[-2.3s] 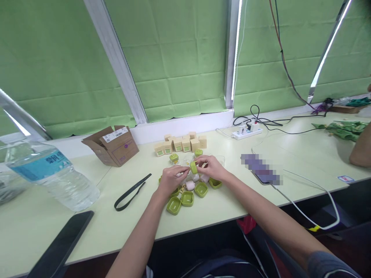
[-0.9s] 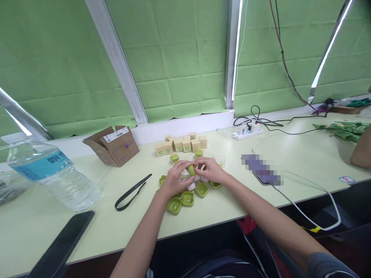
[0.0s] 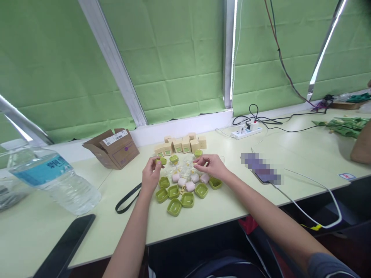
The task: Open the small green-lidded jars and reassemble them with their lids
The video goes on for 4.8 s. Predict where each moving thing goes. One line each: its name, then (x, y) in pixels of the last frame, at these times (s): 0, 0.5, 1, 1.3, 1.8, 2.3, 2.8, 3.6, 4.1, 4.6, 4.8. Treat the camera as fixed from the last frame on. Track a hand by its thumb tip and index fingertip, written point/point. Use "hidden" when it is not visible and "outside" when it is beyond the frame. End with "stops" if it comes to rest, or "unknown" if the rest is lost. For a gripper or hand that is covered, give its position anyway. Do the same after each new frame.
green square lid: (162, 161) (158, 168) (161, 173) (163, 173) (164, 174) (162, 173) (165, 170) hidden hidden (159, 175) (159, 175)
green square lid: (174, 159) (174, 159) (174, 159) (174, 159) (174, 159) (174, 159) (174, 159) (175, 157) (182, 159) (184, 164) (184, 165)
small clear jar: (174, 164) (174, 164) (174, 164) (174, 164) (174, 164) (174, 164) (174, 164) (176, 162) (182, 163) (190, 165) (190, 165)
left hand: (160, 161)/(161, 159) (161, 168)/(160, 169) (163, 173)/(161, 176) (164, 173)/(163, 178) (161, 172)/(162, 174) (162, 170)/(163, 171) (166, 169)/(169, 168) (178, 160)/(177, 155) (183, 155)/(182, 153) (182, 161)/(179, 163) (182, 160)/(180, 164)
right hand: (195, 166)/(199, 168) (195, 168)/(200, 169) (194, 169)/(200, 169) (193, 173)/(200, 171) (186, 180)/(186, 181) (178, 182)/(176, 183) (187, 170)/(185, 172) (187, 169)/(184, 172) (189, 159)/(189, 156) (183, 169)/(184, 160) (183, 169)/(184, 160)

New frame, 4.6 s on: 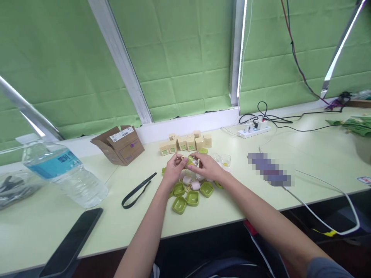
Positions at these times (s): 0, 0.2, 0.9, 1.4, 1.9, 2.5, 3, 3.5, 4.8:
green square lid: (189, 161) (189, 162) (189, 162) (189, 162) (188, 162) (187, 162) (187, 162) (174, 157) (178, 159)
left hand: (188, 158)/(184, 161) (188, 158)/(185, 162) (185, 159)/(184, 163) (184, 159)/(184, 162) (183, 159)/(183, 161) (182, 158)/(182, 161) (182, 158)/(182, 160) (168, 154)/(169, 158) (174, 156)/(174, 159)

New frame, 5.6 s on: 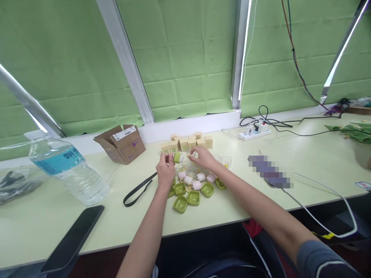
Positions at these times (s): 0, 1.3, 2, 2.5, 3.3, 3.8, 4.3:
green square lid: (177, 158) (180, 159) (189, 158) (186, 159) (186, 161) stops
pale pink jar insert: (181, 158) (184, 159) (188, 160) (191, 160) (191, 161) (190, 163) (190, 164)
left hand: (172, 155)/(172, 159) (175, 156)/(175, 159) (188, 161)/(189, 154) (188, 161)/(188, 154) (189, 162)/(189, 157) (188, 163)/(188, 158) (185, 163)/(188, 159)
right hand: (190, 157)/(191, 155) (188, 155)/(184, 155) (190, 165)/(189, 154) (189, 166)/(189, 157) (189, 167)/(188, 158) (188, 167)/(187, 159) (190, 167)/(187, 161)

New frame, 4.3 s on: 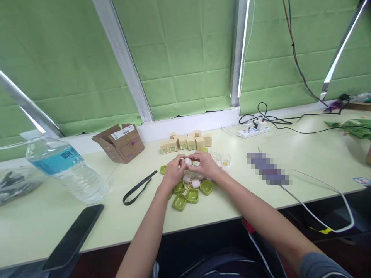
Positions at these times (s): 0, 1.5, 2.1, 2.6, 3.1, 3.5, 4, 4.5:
green square lid: (183, 161) (185, 158) (171, 153) (170, 152) (171, 153) (175, 154) (184, 155) (190, 157)
pale pink jar insert: (188, 162) (195, 154) (192, 157) (183, 164) (182, 165) (181, 165) hidden hidden
left hand: (184, 161)/(187, 158) (188, 163)/(185, 153) (176, 156)/(169, 149) (174, 155)/(167, 149) (176, 156)/(169, 149) (179, 157)/(174, 148) (186, 161)/(182, 148) (189, 163)/(186, 155)
right hand: (188, 165)/(186, 160) (194, 156)/(193, 152) (191, 160)/(190, 154) (185, 167)/(181, 164) (183, 168)/(181, 167) (189, 162)/(184, 157) (192, 157)/(188, 155) (191, 159)/(191, 159)

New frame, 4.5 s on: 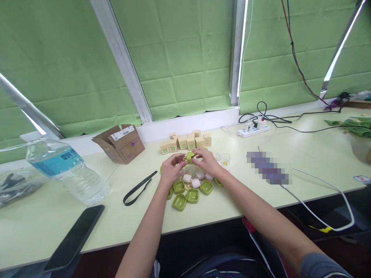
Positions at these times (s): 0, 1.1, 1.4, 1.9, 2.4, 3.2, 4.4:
green square lid: (190, 157) (190, 159) (190, 159) (190, 160) (190, 158) (189, 160) (169, 155)
left hand: (189, 163)/(185, 155) (187, 161)/(187, 156) (185, 161)/(187, 159) (184, 161)/(187, 161) (186, 160)/(188, 159) (192, 164)/(192, 155) (174, 155)/(170, 148)
right hand: (191, 159)/(190, 158) (190, 160)/(191, 160) (190, 161)/(191, 162) (189, 163)/(191, 164) (189, 162)/(190, 160) (191, 163)/(192, 162) (195, 155)/(197, 153)

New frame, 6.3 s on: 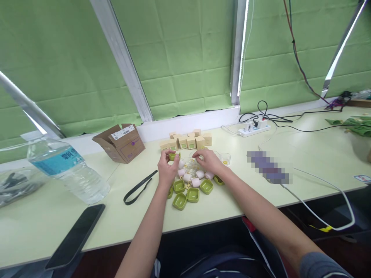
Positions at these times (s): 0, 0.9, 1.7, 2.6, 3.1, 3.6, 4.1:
green square lid: (172, 156) (157, 172) (156, 173) (159, 176) stops
small green-lidded jar: hidden (204, 151) (203, 153) (193, 153) (186, 159) hidden hidden
left hand: (178, 155)/(174, 153) (165, 171)/(159, 176) (165, 168)/(164, 172) (186, 159)/(186, 149) (190, 162)/(188, 151) unknown
right hand: (197, 158)/(192, 159) (204, 151)/(199, 151) (205, 153)/(201, 150) (199, 151)/(192, 148) (192, 158)/(185, 154) (174, 186)/(168, 169) (179, 184)/(170, 167)

